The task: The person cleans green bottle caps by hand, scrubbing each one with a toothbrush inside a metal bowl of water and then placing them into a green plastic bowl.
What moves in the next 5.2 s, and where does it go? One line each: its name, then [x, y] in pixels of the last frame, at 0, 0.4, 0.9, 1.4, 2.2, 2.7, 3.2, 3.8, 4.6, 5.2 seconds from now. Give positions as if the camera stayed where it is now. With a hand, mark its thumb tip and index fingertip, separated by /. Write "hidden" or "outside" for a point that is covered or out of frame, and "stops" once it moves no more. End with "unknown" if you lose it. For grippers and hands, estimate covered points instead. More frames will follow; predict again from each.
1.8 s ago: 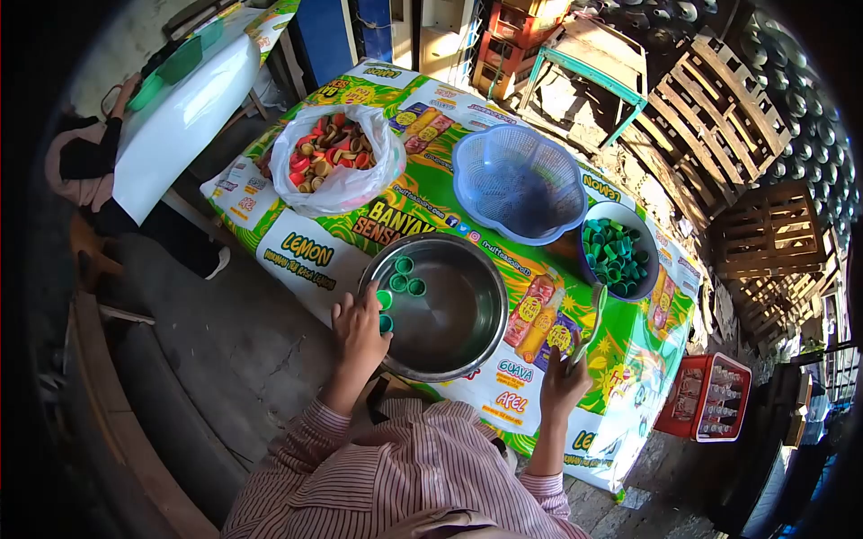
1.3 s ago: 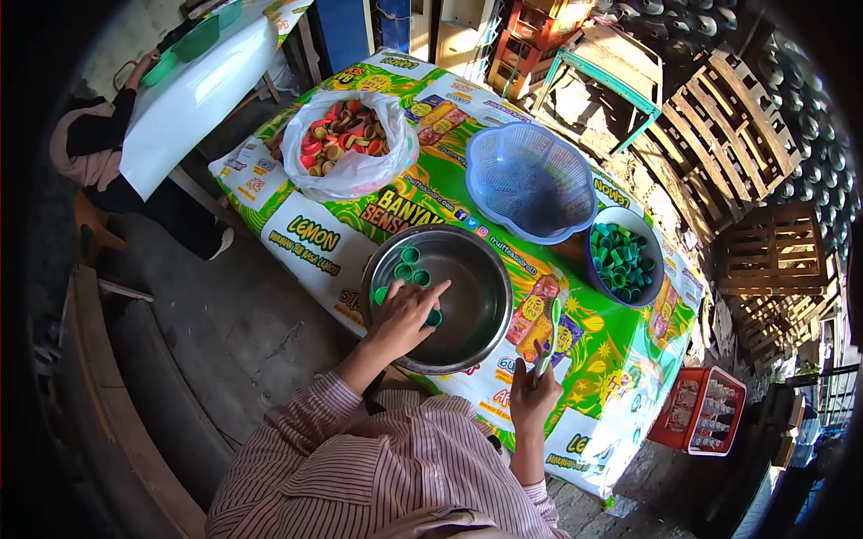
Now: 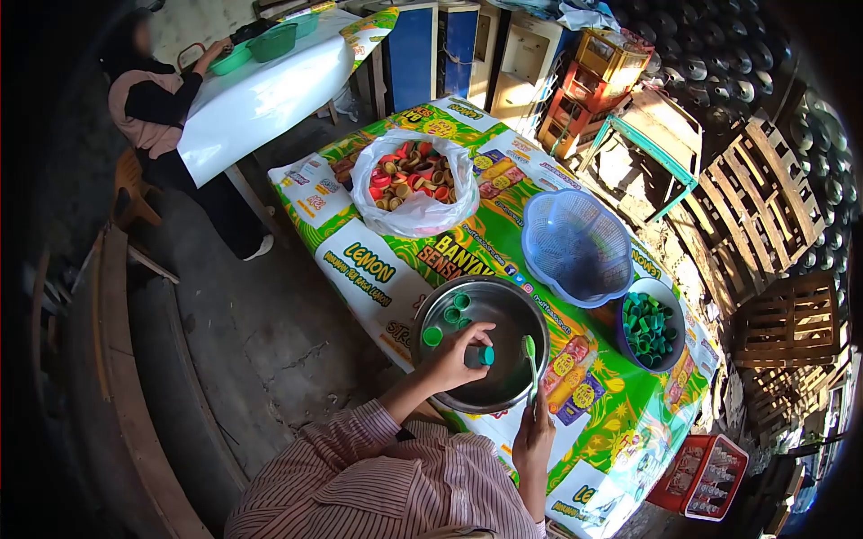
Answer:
green and white toothbrush: [534, 375] [514, 381] [509, 383] [509, 383] [523, 377] [519, 376] [525, 375] [515, 383] [525, 398] [537, 387]
teal bottle cap: [485, 356] [492, 359] [493, 360] [496, 362] [505, 356] [502, 363] [501, 366] [495, 367] [500, 373] [493, 369]
left hand: [487, 368]/[495, 326] [497, 373]/[487, 310] [499, 375]/[484, 309] [501, 376]/[487, 308] [498, 363]/[501, 338] [499, 375]/[486, 323] [496, 377]/[495, 368] [489, 368]/[495, 353] [495, 374]/[501, 357] [488, 370]/[490, 359]
right hand: [527, 409]/[542, 384] [513, 415]/[523, 386] [508, 420]/[514, 391] [510, 420]/[516, 390] [522, 418]/[531, 388] [517, 420]/[519, 394] [523, 420]/[528, 391] [515, 426]/[527, 395] [524, 437]/[533, 408] [535, 427]/[545, 397]

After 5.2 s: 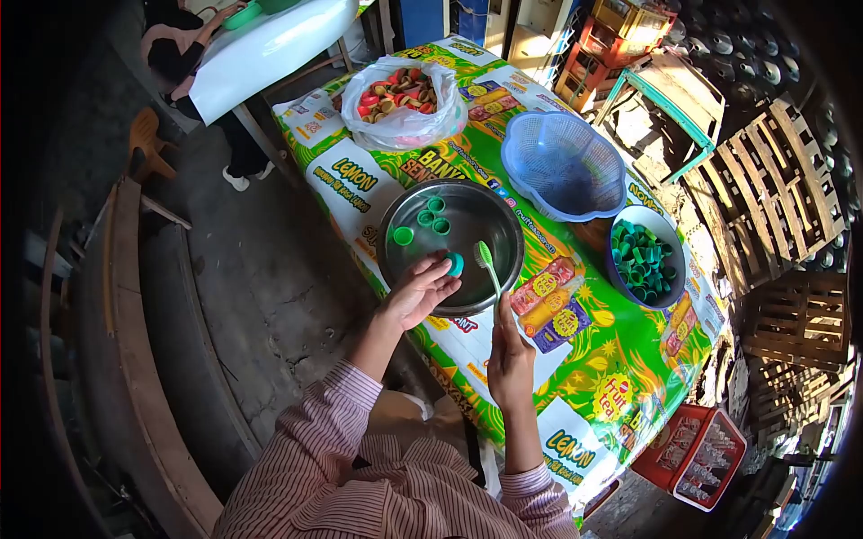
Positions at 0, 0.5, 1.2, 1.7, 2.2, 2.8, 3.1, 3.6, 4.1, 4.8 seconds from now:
green and white toothbrush: [496, 283] [496, 271] [495, 260] [483, 262] [454, 263] [475, 265] [486, 268] [479, 280] [471, 269] [463, 269]
teal bottle cap: [453, 264] [458, 259] [454, 238] [454, 235] [444, 226] [450, 237] [450, 239] [448, 244] stops
left hand: [446, 262]/[451, 254] [449, 256]/[458, 246] [441, 233]/[453, 225] [442, 231]/[458, 222] [430, 221]/[443, 216] [441, 234]/[456, 228] [437, 237]/[450, 228] [437, 240]/[451, 232] [436, 241]/[454, 234] [427, 238]/[442, 236]
right hand: [494, 332]/[504, 294] [499, 324]/[512, 283] [490, 309]/[505, 269] [479, 312]/[497, 271] [443, 314]/[460, 274] [461, 312]/[481, 273] [473, 317]/[492, 276] [471, 327]/[485, 288] [471, 319]/[482, 277] [459, 322]/[474, 278]

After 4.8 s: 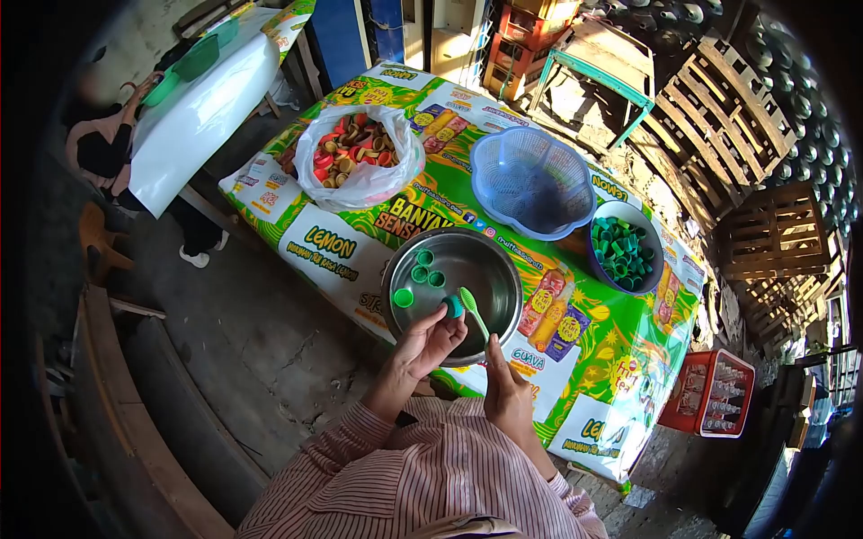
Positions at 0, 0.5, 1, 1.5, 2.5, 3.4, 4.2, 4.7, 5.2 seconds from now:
green and white toothbrush: [481, 326] [476, 328] [471, 334] [471, 337] [479, 329] [472, 334] [504, 315] [683, 236] [580, 331]
teal bottle cap: [453, 307] [458, 316] [451, 300] [449, 307] [462, 305] [456, 308] [481, 347] hidden hidden
left hand: [437, 304]/[449, 298] [450, 305]/[469, 291] [434, 298]/[456, 292] [436, 303]/[455, 302] [446, 301]/[464, 297] [445, 310]/[455, 293] [471, 340]/[475, 309] [398, 305]/[394, 291] [409, 317]/[405, 292]
right hand: [490, 372]/[495, 335] [484, 371]/[489, 336] [485, 376]/[484, 340] [487, 375]/[481, 345] [485, 370]/[492, 338] [474, 378]/[480, 347] [492, 347]/[495, 339] [660, 256]/[660, 264] [553, 351]/[567, 338]

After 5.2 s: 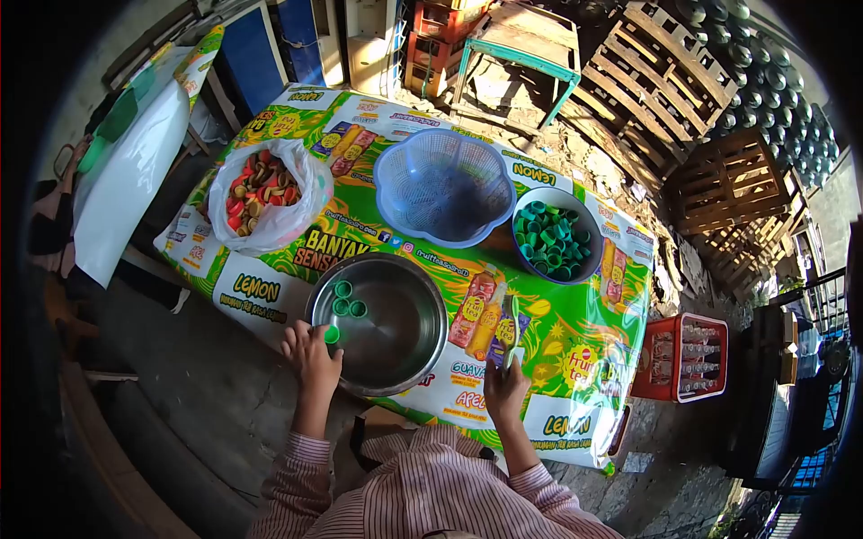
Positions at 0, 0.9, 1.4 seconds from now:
green and white toothbrush: [514, 337] [464, 377] [448, 345]
bright green bottle cap: [330, 334] [363, 338] [385, 329]
left hand: [338, 353]/[327, 330] [357, 346]/[358, 346] [373, 328]/[378, 330]
right hand: [489, 362]/[501, 347] [450, 392]/[456, 377] [449, 381]/[453, 357]

